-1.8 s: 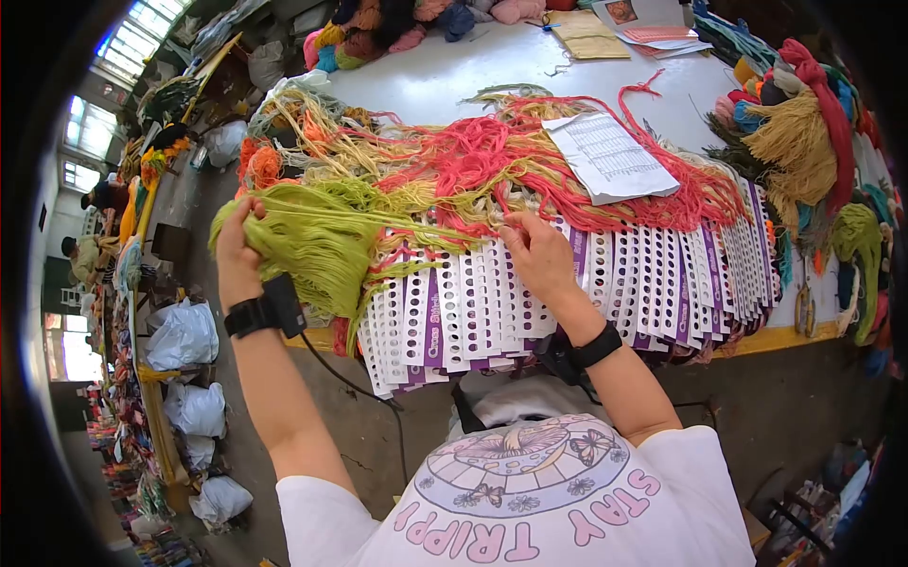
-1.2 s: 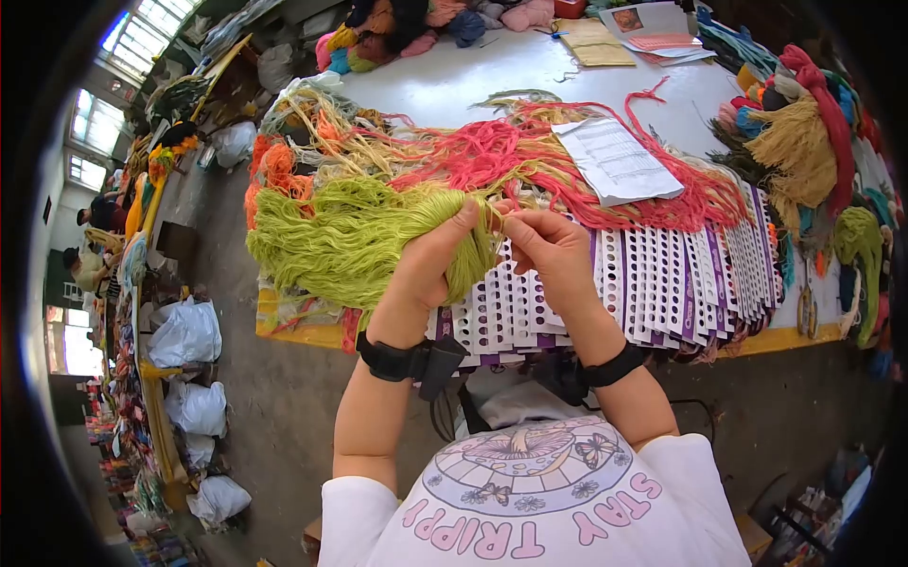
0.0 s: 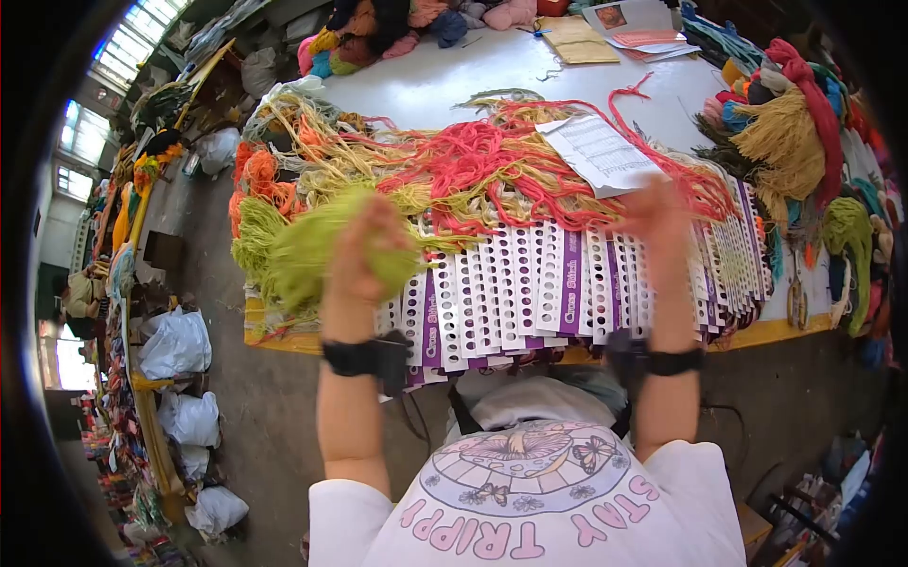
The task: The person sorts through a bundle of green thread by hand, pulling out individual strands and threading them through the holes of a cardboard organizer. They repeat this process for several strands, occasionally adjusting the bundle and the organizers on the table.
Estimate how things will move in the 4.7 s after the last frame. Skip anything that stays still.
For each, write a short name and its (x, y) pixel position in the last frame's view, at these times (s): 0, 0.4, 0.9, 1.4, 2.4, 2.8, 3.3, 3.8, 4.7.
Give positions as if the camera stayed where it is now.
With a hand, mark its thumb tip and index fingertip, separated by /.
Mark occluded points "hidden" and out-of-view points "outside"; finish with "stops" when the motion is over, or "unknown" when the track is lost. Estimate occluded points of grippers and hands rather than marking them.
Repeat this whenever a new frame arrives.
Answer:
bundle of green thread: (319, 252) (361, 251) (364, 247) (358, 248) (353, 251) (349, 255) (349, 255) (342, 251) (211, 221)
green thread strand: hidden hidden hidden hidden hidden hidden hidden (520, 219) (618, 231)
left hand: (368, 204)/(380, 207) (498, 243)/(500, 251) (502, 237)/(505, 249) (479, 222)/(487, 230) (462, 201)/(499, 210) (468, 210)/(495, 214) (468, 213)/(498, 215) (383, 195)/(406, 185) (117, 166)/(127, 154)
right hand: (661, 213)/(652, 198) (514, 245)/(514, 239) (519, 239)/(522, 234) (517, 236)/(526, 242) (496, 230)/(487, 230) (500, 234)/(493, 230) (491, 233)/(487, 235) (608, 204)/(586, 188) (885, 301)/(887, 291)

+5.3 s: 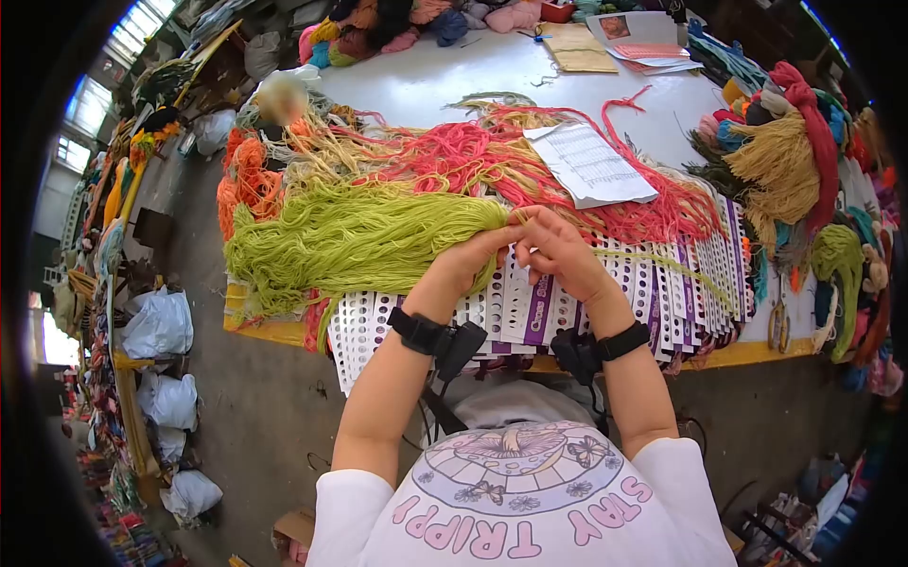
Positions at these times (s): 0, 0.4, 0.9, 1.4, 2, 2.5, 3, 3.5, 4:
bundle of green thread: (362, 238) (357, 240) (361, 238) (356, 238) (301, 237) (344, 255) (339, 256) (299, 248) (365, 240)
green thread strand: (645, 257) (631, 257) (628, 257) (620, 255) (443, 230) hidden hidden hidden hidden
left hand: (518, 227)/(520, 236) (493, 234)/(490, 237) (496, 228)/(501, 230) (483, 217)/(494, 223) (328, 171)/(349, 173) (462, 212)/(493, 218) (467, 217)/(495, 222) (232, 198)/(237, 210) (527, 237)/(524, 247)
right hand: (531, 219)/(514, 223) (518, 233)/(521, 230) (513, 235)/(516, 226) (515, 227)/(522, 235) (501, 231)/(502, 224) (500, 238)/(490, 234) (500, 238)/(488, 240) (828, 294)/(823, 283) (530, 241)/(522, 233)

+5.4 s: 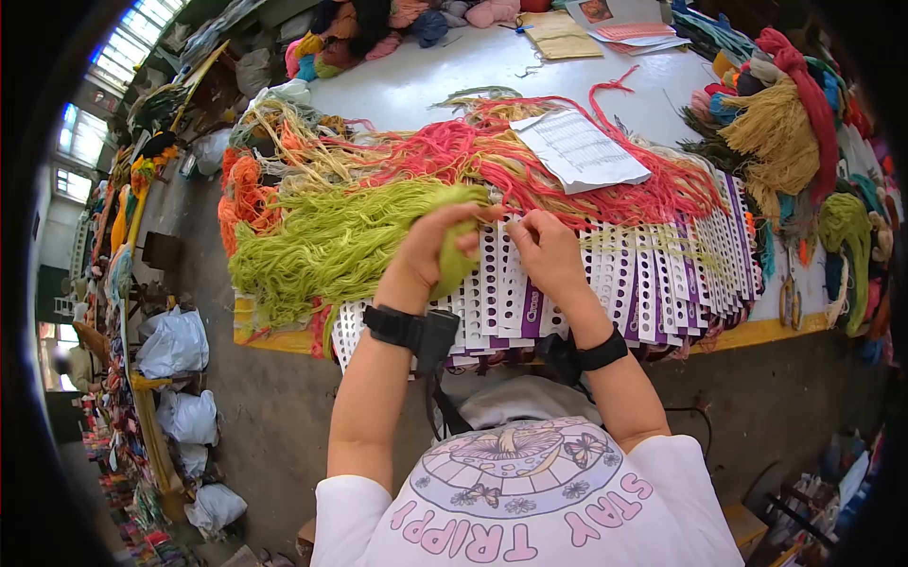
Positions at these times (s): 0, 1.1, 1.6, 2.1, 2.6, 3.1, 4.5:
bundle of green thread: (355, 238) (305, 236) (328, 244) (348, 249) (346, 247) (346, 245) (372, 238)
green thread strand: (617, 235) (424, 225) hidden hidden hidden hidden hidden
left hand: (480, 211)/(489, 215) (247, 195)/(258, 190) (427, 180)/(471, 184) (457, 191)/(498, 199) (457, 193)/(492, 199) (481, 219)/(496, 206) (528, 214)/(528, 224)
right hand: (517, 224)/(524, 232) (491, 252)/(518, 211) (479, 226)/(476, 213) (504, 219)/(497, 214) (499, 225)/(493, 223) (507, 225)/(497, 225) (539, 222)/(532, 206)

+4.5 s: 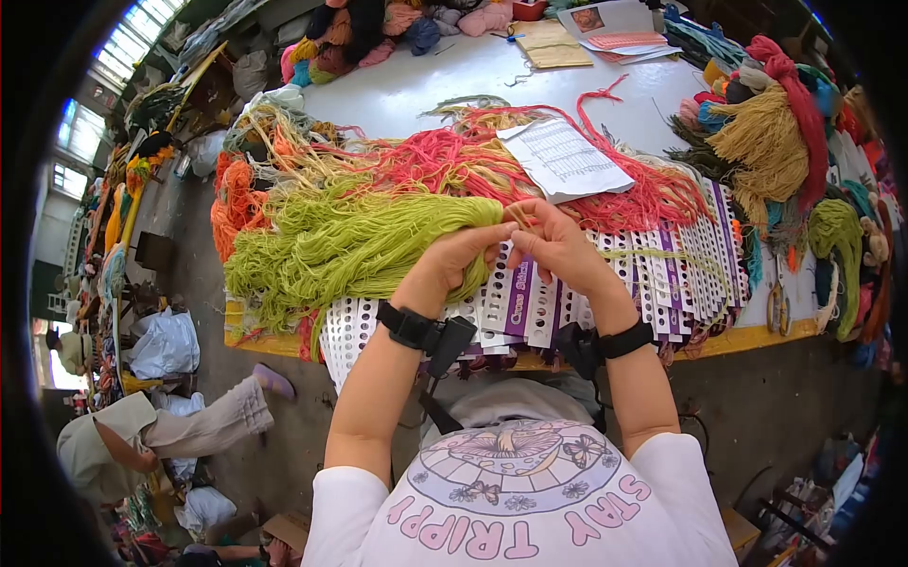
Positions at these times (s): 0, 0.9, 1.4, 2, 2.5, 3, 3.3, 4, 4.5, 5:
bundle of green thread: (357, 244) (361, 244) (355, 245) (289, 248) (332, 265) (332, 264) (333, 265) (336, 234) (381, 246) (375, 243)
green thread strand: (641, 254) (633, 251) (622, 248) (438, 224) hidden hidden hidden hidden hidden hidden
green thread strand: hidden hidden hidden hidden hidden hidden hidden (559, 228) (663, 260) (675, 264)
left hand: (509, 222)/(510, 232) (502, 224)/(506, 232) (490, 216)/(496, 227) (341, 185)/(365, 185) (449, 215)/(483, 219) (461, 220)/(482, 223) (456, 220)/(478, 227) (275, 205)/(293, 184) (551, 237)/(555, 243) (482, 201)/(491, 205)
right hand: (519, 230)/(513, 214) (519, 229)/(522, 223) (516, 226)/(523, 228) (486, 249)/(498, 222) (484, 240)/(475, 238) (479, 244)/(473, 244) (492, 237)/(481, 242) (750, 256)/(743, 248) (561, 245)/(552, 227) (620, 244)/(613, 232)

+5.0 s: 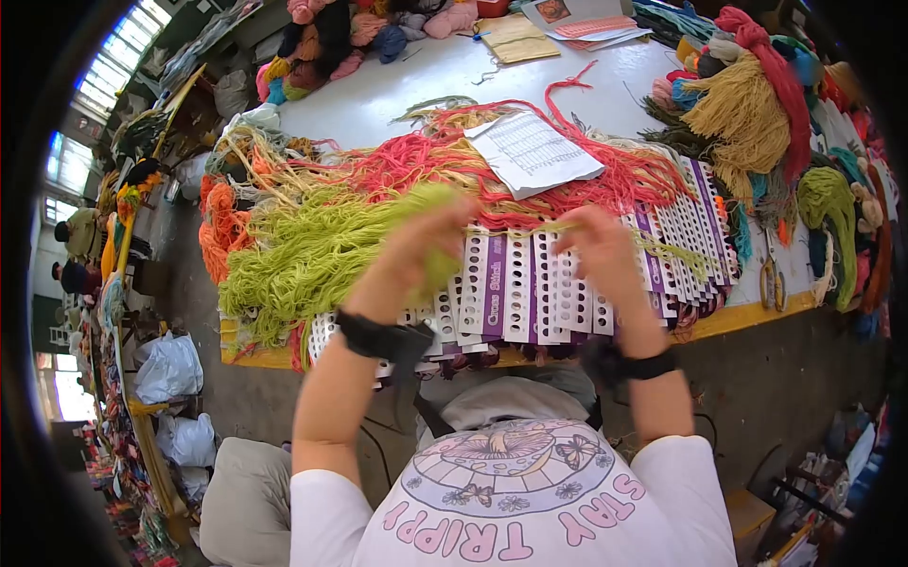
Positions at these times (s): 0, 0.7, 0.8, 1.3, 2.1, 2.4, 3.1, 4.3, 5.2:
bundle of green thread: (340, 252) (337, 246) (354, 247) (371, 247) (365, 248) (362, 252) (348, 262) (346, 266) (388, 251)
green thread strand: (645, 245) (652, 219) (650, 221) (646, 222) (639, 238) (615, 239) hidden hidden hidden
left hand: (440, 202)/(449, 204) (468, 209)/(474, 222) (495, 223)/(497, 236) (514, 229)/(518, 237) (505, 218)/(513, 224) (469, 208)/(464, 210) (465, 201)/(505, 211) (483, 231)/(497, 230) (547, 229)/(551, 234)
right hand: (585, 230)/(578, 219) (552, 218)/(552, 219) (543, 224)/(546, 224) (539, 231)/(542, 224) (537, 227)/(544, 233) (539, 218)/(544, 223) (497, 227)/(488, 226) (508, 238)/(505, 232) (555, 233)/(550, 223)

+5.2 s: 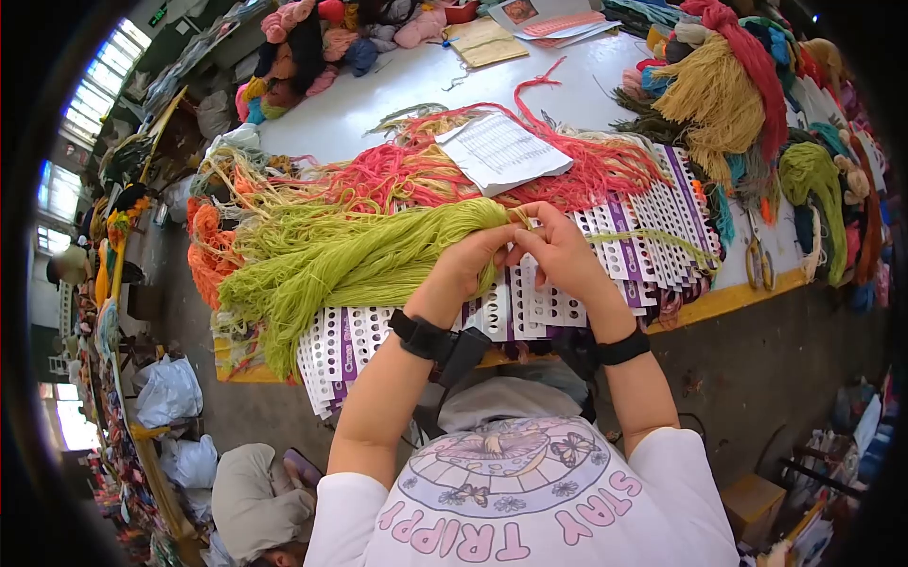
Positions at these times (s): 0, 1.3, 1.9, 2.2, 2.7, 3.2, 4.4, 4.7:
bundle of green thread: (362, 259) (369, 259) (308, 250) (339, 266) (334, 275) (293, 238) (369, 256) (371, 255)
green thread strand: (636, 234) (628, 232) (442, 226) hidden hidden hidden hidden hidden
green thread strand: hidden hidden hidden hidden hidden (568, 220) (636, 238) (637, 239)
left hand: (515, 226)/(520, 231) (512, 239)/(515, 244) (385, 196)/(417, 196) (451, 202)/(489, 209) (465, 216)/(490, 217) (213, 216)/(226, 185) (514, 227)/(519, 231) (518, 227)/(522, 232)
right hand: (521, 228)/(517, 219) (525, 222)/(530, 233) (490, 233)/(489, 229) (489, 227)/(481, 225) (490, 232)/(481, 235) (806, 269)/(799, 270) (537, 225)/(542, 222) (535, 232)/(538, 227)

